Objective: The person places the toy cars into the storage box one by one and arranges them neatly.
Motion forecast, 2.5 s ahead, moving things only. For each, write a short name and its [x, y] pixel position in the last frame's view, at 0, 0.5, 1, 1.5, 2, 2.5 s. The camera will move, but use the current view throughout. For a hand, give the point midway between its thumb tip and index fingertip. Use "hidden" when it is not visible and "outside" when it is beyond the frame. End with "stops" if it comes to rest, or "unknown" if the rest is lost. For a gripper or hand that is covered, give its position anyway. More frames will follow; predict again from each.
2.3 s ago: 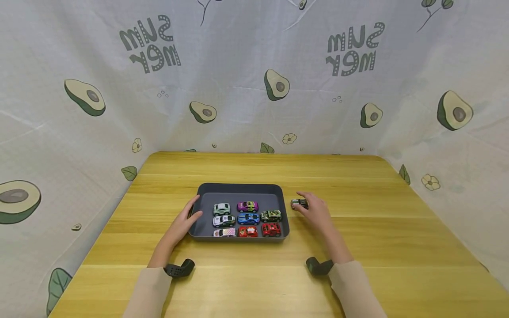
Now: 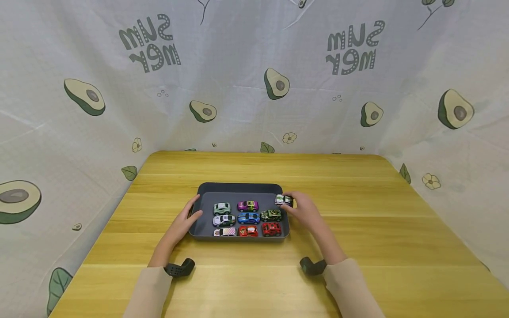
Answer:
black and white toy car: [284, 201] [274, 202] [272, 202] stops
right hand: [292, 202] [281, 202] [277, 203] [276, 204] [276, 203] [282, 200]

